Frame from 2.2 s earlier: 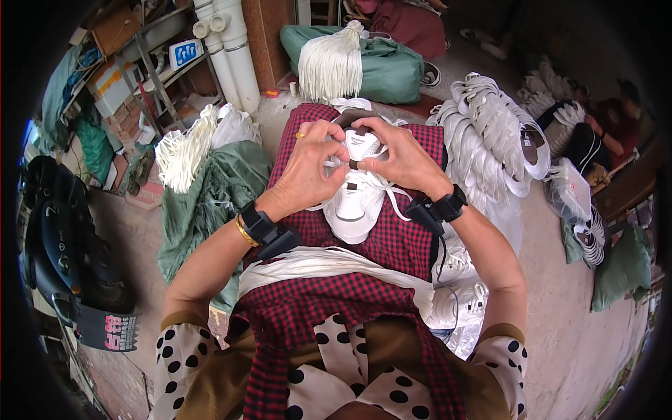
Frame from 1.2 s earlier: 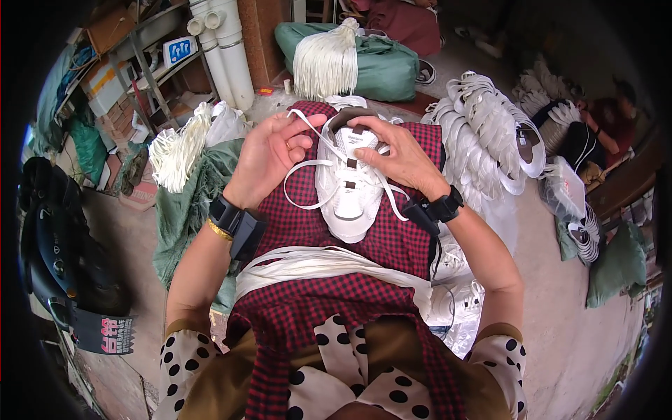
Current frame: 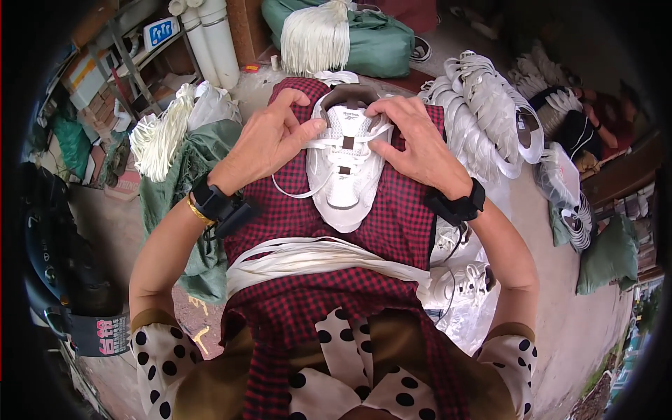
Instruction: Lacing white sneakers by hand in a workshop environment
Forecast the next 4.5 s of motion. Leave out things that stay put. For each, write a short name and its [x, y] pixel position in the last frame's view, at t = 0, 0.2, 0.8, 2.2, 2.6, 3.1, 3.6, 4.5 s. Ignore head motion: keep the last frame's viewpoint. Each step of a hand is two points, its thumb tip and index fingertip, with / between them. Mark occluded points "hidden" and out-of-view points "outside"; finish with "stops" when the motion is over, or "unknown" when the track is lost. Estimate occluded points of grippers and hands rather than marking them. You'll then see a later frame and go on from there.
white flat shoelace: [336, 145] [333, 147] [334, 144] [342, 146] [332, 146] [342, 153] [354, 151] [378, 133]
left hand: [321, 126]/[310, 104] [303, 136]/[297, 140] [310, 135]/[308, 130] [322, 156]/[318, 148] [329, 151]/[328, 133] [329, 153]/[331, 137] [329, 168]/[335, 161] [331, 152]/[333, 139]
right hand: [379, 144]/[373, 114] [378, 146]/[373, 126] [377, 142]/[371, 134] [361, 159]/[365, 150] [345, 152]/[351, 145] [355, 178]/[361, 169] [379, 136]/[383, 127] [430, 109]/[436, 103]

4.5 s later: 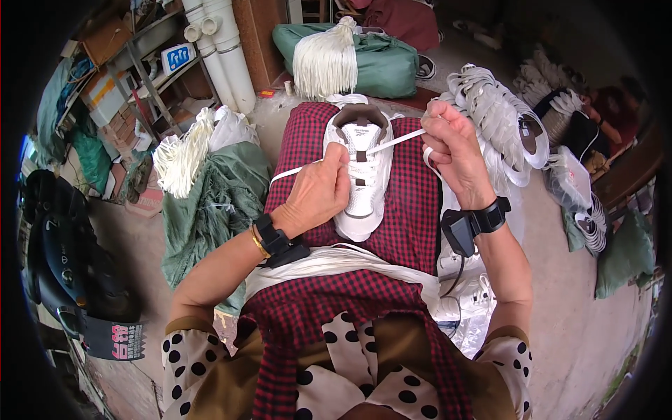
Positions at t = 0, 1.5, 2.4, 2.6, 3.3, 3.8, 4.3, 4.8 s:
white flat shoelace: [380, 148] [367, 163] [377, 158] [370, 160] [359, 159] stops
left hand: [341, 169]/[342, 156] [329, 164]/[330, 160] [351, 179]/[339, 164] [335, 165]/[332, 155] [296, 155]/[315, 131] [262, 152]/[267, 142] [132, 151]/[132, 143] [203, 118]/[206, 108]
right hand: [424, 122]/[429, 116] [387, 168]/[379, 153] [419, 154]/[422, 154] [410, 167]/[415, 164] [416, 168]/[413, 160] [424, 168]/[425, 162] [561, 166]/[561, 164] [465, 141]/[464, 135]

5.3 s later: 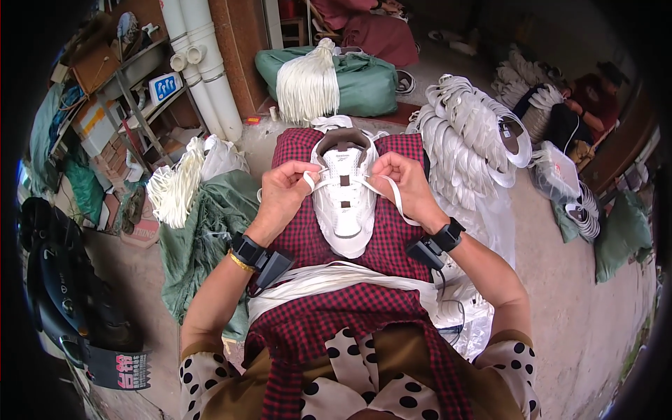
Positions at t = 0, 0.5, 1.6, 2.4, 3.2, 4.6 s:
white flat shoelace: [344, 181] [344, 182] [328, 189] [352, 173] [366, 175] [333, 174]
left hand: [315, 173]/[319, 170] [316, 179]/[318, 174] [325, 179]/[325, 164] [310, 181]/[325, 161] [349, 170]/[353, 168] [203, 173]/[199, 168]
right hand: [369, 181]/[373, 177] [363, 179]/[366, 167] [333, 173]/[332, 162] [466, 149]/[465, 140] [371, 179]/[368, 158] [378, 153]/[371, 143]

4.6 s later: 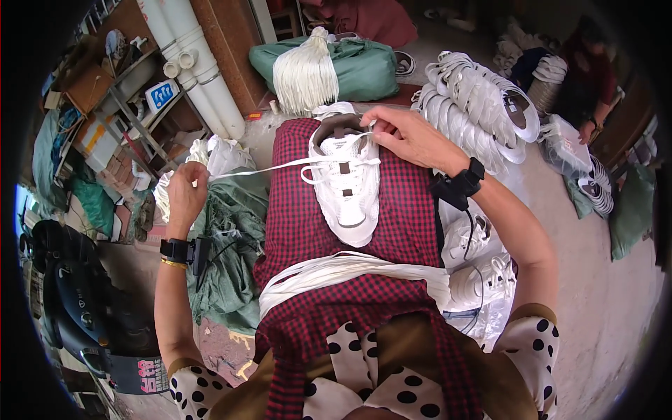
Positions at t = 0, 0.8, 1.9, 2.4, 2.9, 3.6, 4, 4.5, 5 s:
white flat shoelace: [334, 162] [342, 160] [346, 159] [345, 157] [347, 159] [362, 164] [363, 167] [353, 165] [342, 160]
left hand: [205, 173]/[202, 169] [306, 170]/[312, 157] [268, 160]/[275, 146] [225, 164]/[228, 152] [318, 130]/[328, 124] [345, 151]/[355, 145] [347, 151]/[360, 145] [337, 143]/[344, 143] [294, 143]/[292, 138]
right hand: [377, 137]/[370, 127] [384, 154]/[381, 148] [423, 138]/[419, 133] [473, 124]/[468, 117] [374, 145]/[372, 142] [369, 153]/[377, 145] [361, 151]/[365, 140] [371, 154]/[372, 144] [380, 156]/[375, 146]

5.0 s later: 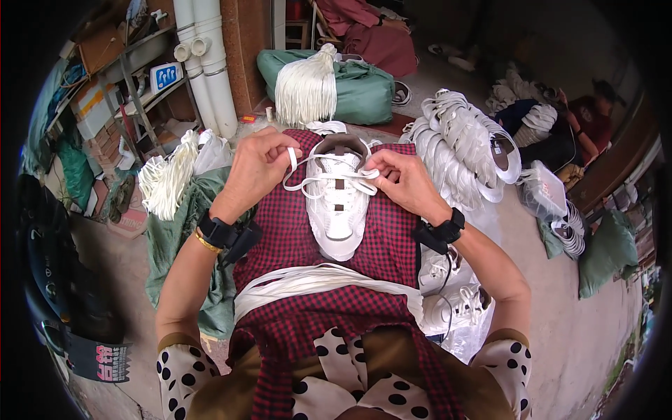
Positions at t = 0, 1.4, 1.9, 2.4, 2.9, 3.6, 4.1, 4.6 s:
white sneaker upper: [338, 202] [338, 205] [338, 205] [339, 203] [337, 204] [356, 142] [343, 182] [337, 200]
white flat shoelace: [336, 177] [326, 182] [322, 182] [323, 176] [337, 177] [387, 132] [364, 167] [332, 184]
left hand: [294, 153]/[293, 147] [319, 167]/[317, 163] [318, 169]/[314, 167] [297, 158]/[300, 159] [298, 168]/[300, 156] [284, 161]/[288, 157] [298, 154]/[302, 150] [298, 163]/[301, 159]
right hand: [372, 179]/[369, 168] [337, 165]/[328, 157] [334, 166]/[326, 158] [345, 168]/[341, 163] [376, 155]/[378, 151] [390, 122]/[379, 119] [355, 144]/[354, 138] [340, 171]/[339, 153]

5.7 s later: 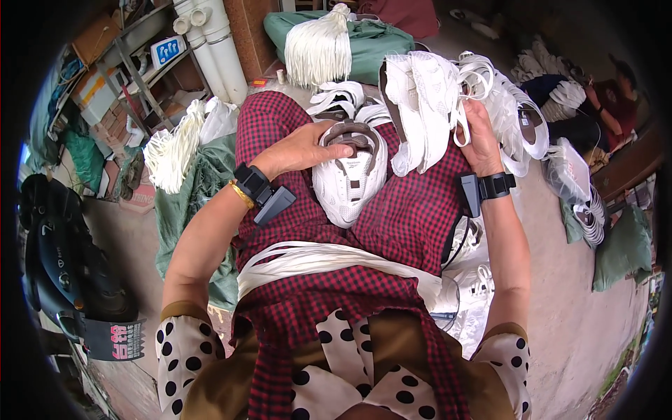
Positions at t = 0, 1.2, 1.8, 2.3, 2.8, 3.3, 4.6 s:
laced white sneaker upper: [405, 131] [350, 206] [349, 210] hidden hidden hidden hidden
unlaced white sneaker upper: [351, 176] [338, 124] [344, 140] [340, 151] [345, 148] [348, 154] [315, 153]
left hand: [354, 146]/[354, 134] [318, 58]/[329, 73] [343, 81]/[343, 92] [325, 102]/[342, 83] [337, 105]/[333, 82] [335, 113]/[325, 96] [137, 78]/[158, 100]
right hand: [462, 96]/[450, 95] [400, 114]/[396, 90] [366, 151]/[372, 90] [359, 164]/[361, 99] [363, 164]/[375, 105] [366, 163]/[374, 106] [478, 145]/[481, 152]

